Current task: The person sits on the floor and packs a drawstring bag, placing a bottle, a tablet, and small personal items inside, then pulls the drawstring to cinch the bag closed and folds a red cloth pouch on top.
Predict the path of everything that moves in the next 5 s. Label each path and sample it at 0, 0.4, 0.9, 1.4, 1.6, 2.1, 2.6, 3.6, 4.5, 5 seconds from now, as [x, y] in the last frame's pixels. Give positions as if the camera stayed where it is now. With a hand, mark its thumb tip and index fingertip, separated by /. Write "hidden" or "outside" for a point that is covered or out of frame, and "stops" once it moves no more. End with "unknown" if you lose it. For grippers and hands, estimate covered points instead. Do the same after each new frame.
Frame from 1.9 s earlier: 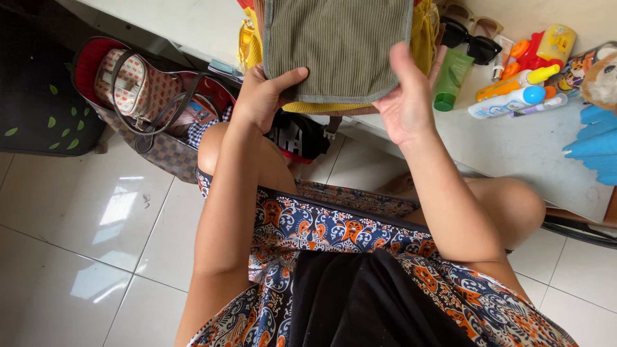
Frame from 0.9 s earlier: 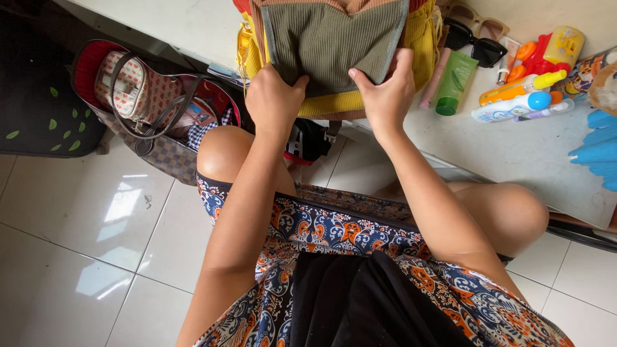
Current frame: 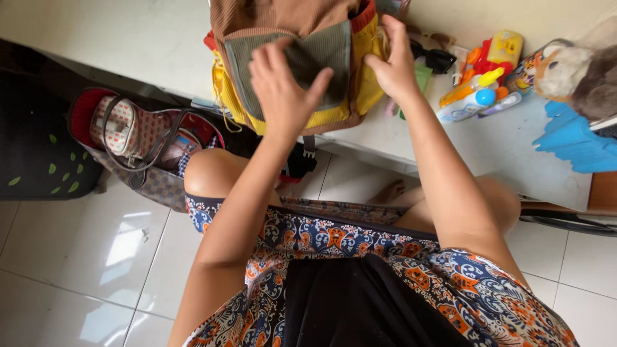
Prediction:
multicolored corduroy drawstring backpack: [297, 58] [283, 57] [278, 71] [275, 70] [273, 79] [278, 95] stops
left hand: [326, 71]/[285, 44] [329, 79]/[314, 33] [276, 96]/[286, 69] [337, 112]/[332, 82] [340, 110]/[324, 62] [320, 136]/[321, 106] [323, 143]/[326, 121] [327, 142]/[321, 138] [332, 138]/[327, 136] [335, 138]/[331, 133]
right hand: [369, 55]/[385, 16] [345, 83]/[360, 55] [327, 129]/[340, 90] [345, 114]/[350, 94] [344, 114]/[347, 93] [341, 128]/[334, 135] [332, 127]/[328, 134] [340, 133]/[337, 144] [342, 130]/[339, 139] [346, 131]/[342, 138]

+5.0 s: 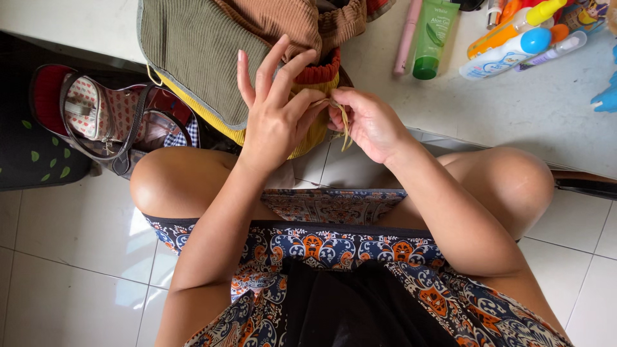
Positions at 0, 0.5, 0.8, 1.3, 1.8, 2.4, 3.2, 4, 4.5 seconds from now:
left hand: [323, 102]/[317, 97] [324, 106]/[319, 104] [298, 88]/[294, 94] [316, 116]/[319, 97] [318, 117]/[324, 98] [326, 122]/[319, 104] [334, 128]/[334, 110] [342, 138]/[340, 126] [352, 174]/[354, 160]
right hand: [339, 91]/[335, 102] [342, 96]/[334, 103] [347, 94]/[339, 103] [336, 102]/[326, 114] [355, 95]/[351, 90] [331, 115]/[339, 107] [353, 123]/[348, 108] [355, 84]/[360, 86] [396, 90]/[370, 65]

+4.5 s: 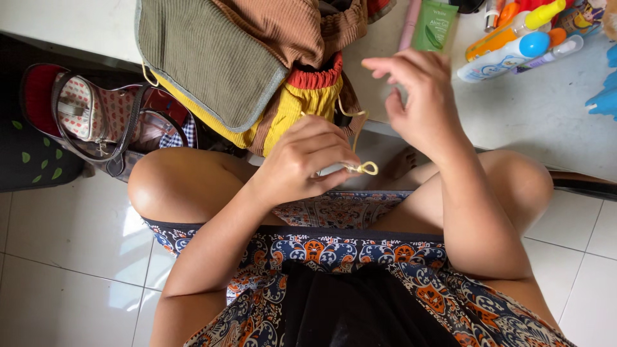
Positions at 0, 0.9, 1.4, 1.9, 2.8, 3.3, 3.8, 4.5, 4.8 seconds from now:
multicolored corduroy drawstring backpack: [249, 56] [255, 57] [259, 53] [264, 53] [265, 48] [262, 44] [258, 45] [263, 44] [263, 39]
pink water bottle with loop lid: hidden [311, 102] [311, 102] [311, 102] [320, 97] [320, 91] [325, 82] [329, 78] [334, 75]
left hand: [352, 175]/[354, 160] [294, 60]/[282, 58] [284, 84]/[287, 86] [294, 115]/[295, 79] [304, 132]/[298, 77] [307, 132]/[295, 74] [314, 131]/[299, 67] [307, 127]/[299, 67] [307, 124]/[299, 67]
right hand: [395, 90]/[369, 65] [331, 133]/[331, 122] [332, 113]/[328, 119] [322, 122]/[334, 91] [322, 119]/[335, 81] [308, 116]/[327, 74] [307, 116]/[336, 57] [309, 110]/[343, 52] [303, 116]/[351, 43]

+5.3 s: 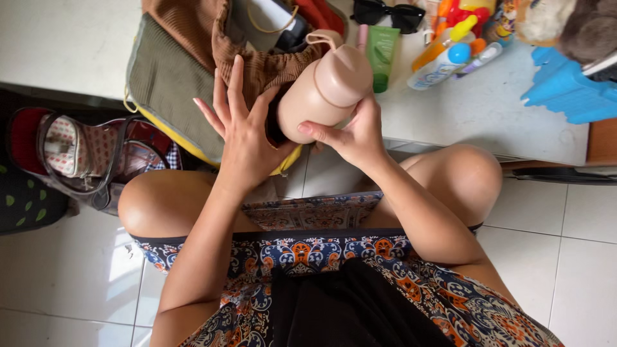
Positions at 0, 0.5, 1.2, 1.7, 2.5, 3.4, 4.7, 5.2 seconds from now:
multicolored corduroy drawstring backpack: [227, 69] [226, 96] [226, 96] [226, 96] [226, 96] [237, 105] [227, 118] [223, 117]
pink water bottle with loop lid: [324, 93] [405, 106] [495, 116] [491, 106] [504, 106] stops
left hand: [304, 140]/[278, 90] [393, 139]/[383, 81] [472, 142]/[472, 93] [471, 134]/[454, 93] [344, 121]/[347, 113] [269, 134]/[266, 109] [314, 159]/[324, 116] [326, 150]/[336, 144]
right hand: [305, 129]/[333, 73] [369, 140]/[426, 74] [503, 132]/[522, 103] [505, 135]/[524, 102] [391, 112]/[399, 107] [305, 168]/[313, 159] [343, 171]/[341, 154] [356, 153]/[350, 131]

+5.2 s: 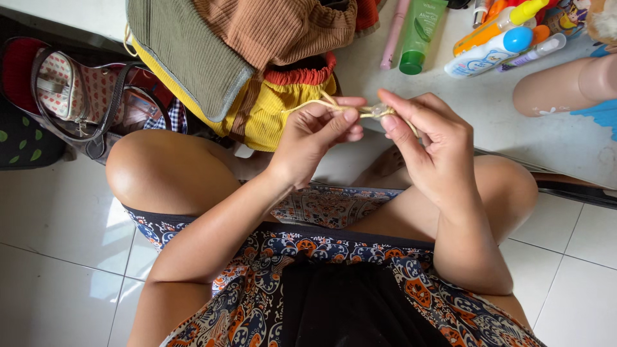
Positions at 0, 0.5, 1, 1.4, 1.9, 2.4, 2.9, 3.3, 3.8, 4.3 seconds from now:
left hand: [350, 115]/[361, 111] [350, 119]/[371, 121] [356, 136]/[368, 114] [357, 139]/[362, 119] [352, 134]/[353, 113] [354, 139]/[356, 133] [328, 124]/[325, 131] [338, 153]/[336, 161] [341, 160]/[341, 163] [333, 149]/[332, 149]
right hand: [384, 123]/[383, 96] [374, 139]/[367, 136] [378, 135]/[388, 110] [376, 132]/[378, 122] [363, 142]/[364, 136] [361, 145]/[367, 140] [348, 173]/[355, 160] [341, 163]/[342, 159] [346, 171]/[354, 168] [338, 166]/[348, 155]

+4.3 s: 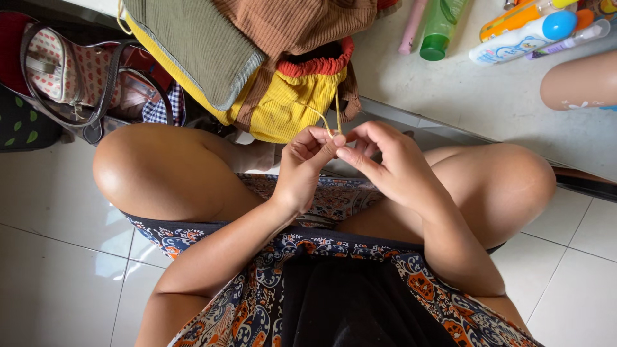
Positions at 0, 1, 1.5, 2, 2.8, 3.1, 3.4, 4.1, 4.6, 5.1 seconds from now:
multicolored corduroy drawstring backpack: [243, 50] [240, 45] [240, 43] [234, 44] [243, 45] [243, 46] [247, 46] [248, 46] [252, 41] [260, 35]
left hand: [336, 140]/[335, 139] [333, 129]/[332, 135] [322, 114]/[326, 117] [322, 111]/[325, 112] [323, 99]/[325, 104] [323, 102]/[327, 104] [325, 102]/[326, 105] [320, 105]/[322, 107] [312, 101]/[315, 107] [305, 93]/[308, 100]
right hand: [342, 158]/[353, 147] [340, 141]/[348, 134] [340, 140]/[347, 136] [332, 128]/[341, 130] [331, 119]/[337, 108] [328, 117]/[335, 120] [340, 141]/[348, 137] [334, 147]/[343, 138] [324, 138]/[330, 135] [324, 121]/[328, 118]

